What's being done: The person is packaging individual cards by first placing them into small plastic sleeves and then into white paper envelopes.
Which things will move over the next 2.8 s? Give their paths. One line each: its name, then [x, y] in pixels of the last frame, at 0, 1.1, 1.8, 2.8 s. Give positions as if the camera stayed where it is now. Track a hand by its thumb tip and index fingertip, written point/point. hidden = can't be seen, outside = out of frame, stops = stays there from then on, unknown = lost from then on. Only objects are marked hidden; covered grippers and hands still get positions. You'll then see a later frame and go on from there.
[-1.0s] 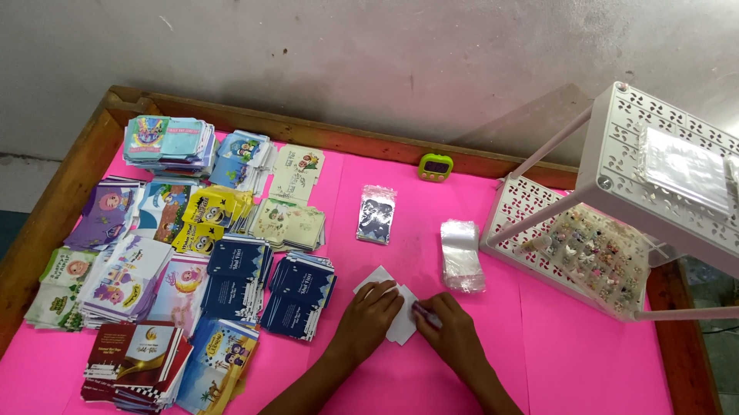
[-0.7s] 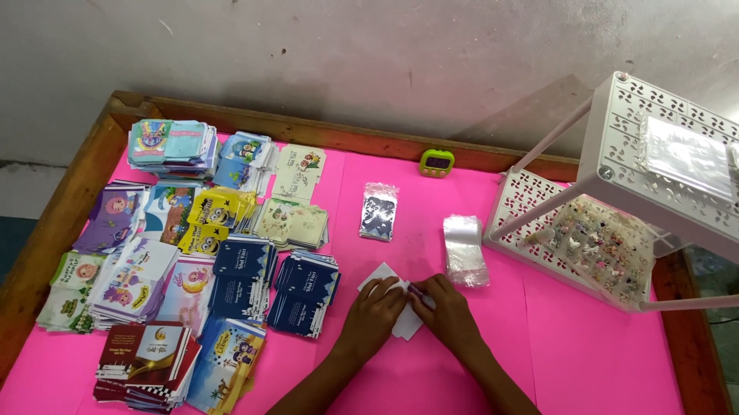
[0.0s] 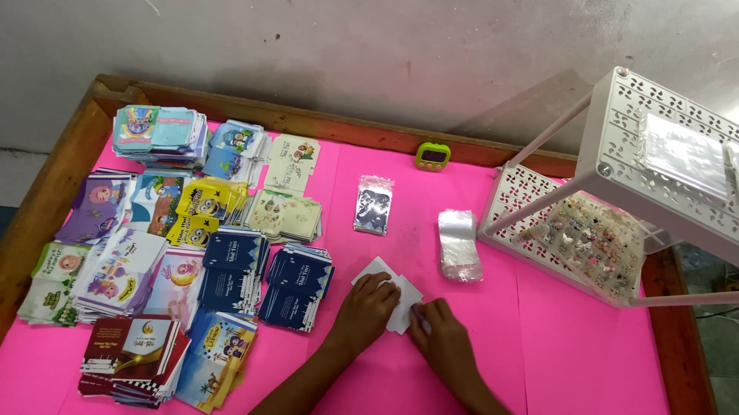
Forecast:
small purple glue stick: [423, 319] [415, 292] [419, 326] [410, 279]
left hand: [392, 299]/[398, 292] [391, 298]/[394, 296] [398, 301]/[395, 277] [389, 302]/[396, 288]
right hand: [411, 319]/[416, 310] [405, 293]/[409, 288] [408, 325]/[411, 317] [400, 279]/[402, 272]

